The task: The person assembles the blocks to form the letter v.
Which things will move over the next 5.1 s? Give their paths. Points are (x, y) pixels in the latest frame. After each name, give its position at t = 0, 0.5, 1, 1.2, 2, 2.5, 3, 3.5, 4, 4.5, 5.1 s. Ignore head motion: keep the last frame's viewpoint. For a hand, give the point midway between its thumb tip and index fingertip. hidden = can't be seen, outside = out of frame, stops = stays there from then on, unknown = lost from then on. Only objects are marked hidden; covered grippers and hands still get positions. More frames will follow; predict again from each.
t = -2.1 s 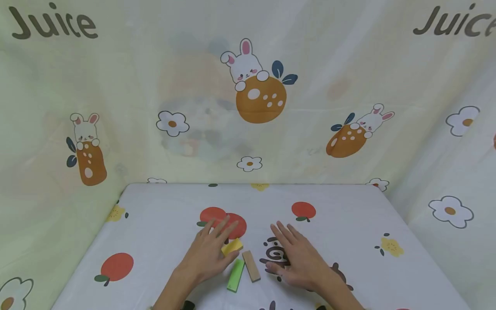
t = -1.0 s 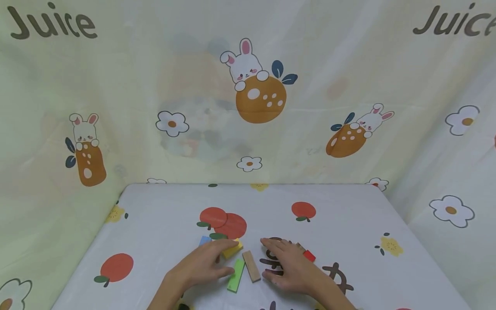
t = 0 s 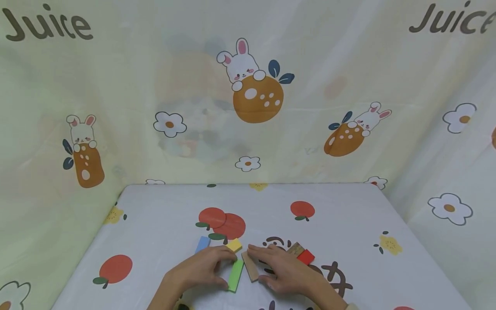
green block: (236, 275) (236, 275) (236, 275) (236, 273) (237, 262) (238, 262) (239, 262) (244, 263) (247, 264) stops
light tan wooden block: (250, 266) (250, 267) (250, 267) (250, 267) (263, 261) (264, 261) (264, 261) (264, 264) stops
left hand: (243, 271) (244, 272) (244, 273) (244, 271) (244, 262) (243, 258) (244, 262) (250, 264) (251, 265) (252, 265) (255, 267)
right hand: (258, 261) (257, 264) (257, 265) (257, 265) (269, 263) (272, 259) (274, 261) (273, 264) stops

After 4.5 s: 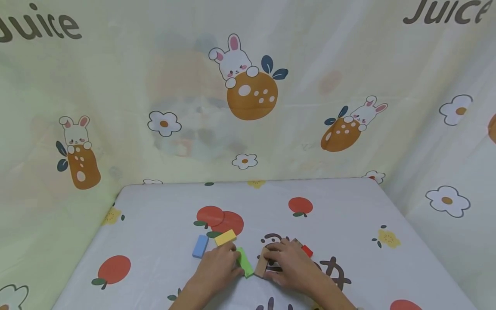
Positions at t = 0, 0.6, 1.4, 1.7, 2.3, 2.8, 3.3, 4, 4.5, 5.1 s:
dark brown wooden block: (296, 242) (296, 242) (296, 242) (294, 244) (291, 248) (291, 248) (290, 248) (290, 248) (291, 247) (283, 242)
left hand: (250, 262) (254, 264) (254, 264) (253, 255) (257, 265) (263, 285) (269, 292) stops
right hand: (270, 263) (268, 263) (268, 262) (274, 251) (297, 241) (305, 242) (301, 245) (297, 250) (298, 247) (289, 243)

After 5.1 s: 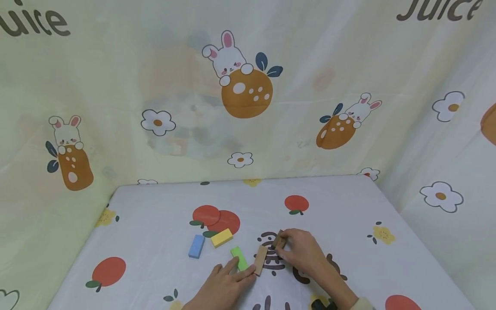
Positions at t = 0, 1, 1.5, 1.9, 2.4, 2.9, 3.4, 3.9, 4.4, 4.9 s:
dark brown wooden block: (280, 240) (276, 239) (273, 238) (270, 238) stops
right hand: (286, 241) (285, 242) (283, 240) (279, 238) stops

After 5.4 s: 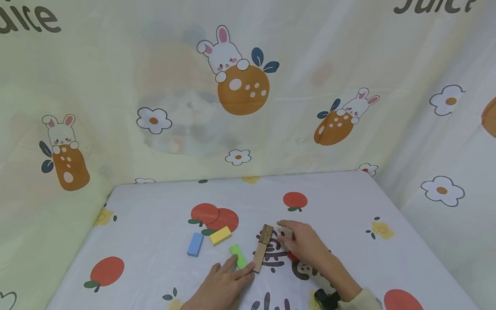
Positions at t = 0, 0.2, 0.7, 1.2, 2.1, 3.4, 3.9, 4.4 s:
red block: (293, 257) (293, 257) (297, 250) (297, 249) (292, 236) (285, 229) (282, 224) (279, 221)
right hand: (285, 229) (290, 230) (302, 242) (303, 249) (299, 236) (294, 231) (292, 225) (289, 222)

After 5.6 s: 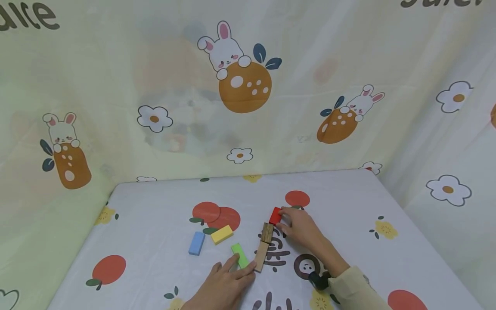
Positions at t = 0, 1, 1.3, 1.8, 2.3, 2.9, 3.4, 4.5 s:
right hand: (285, 217) (285, 217) (284, 217) (282, 217) (283, 217) (282, 216) (279, 225) (275, 235)

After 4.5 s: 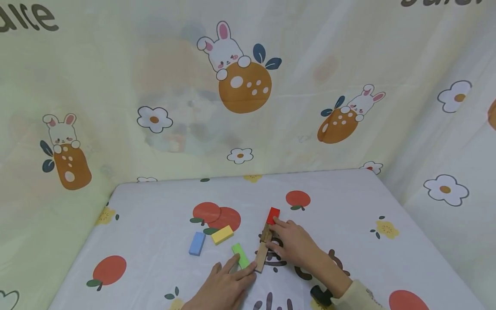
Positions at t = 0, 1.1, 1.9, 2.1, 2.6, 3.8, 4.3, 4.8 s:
left hand: (263, 284) (251, 254) (228, 232) (229, 230) (235, 234) (228, 234) stops

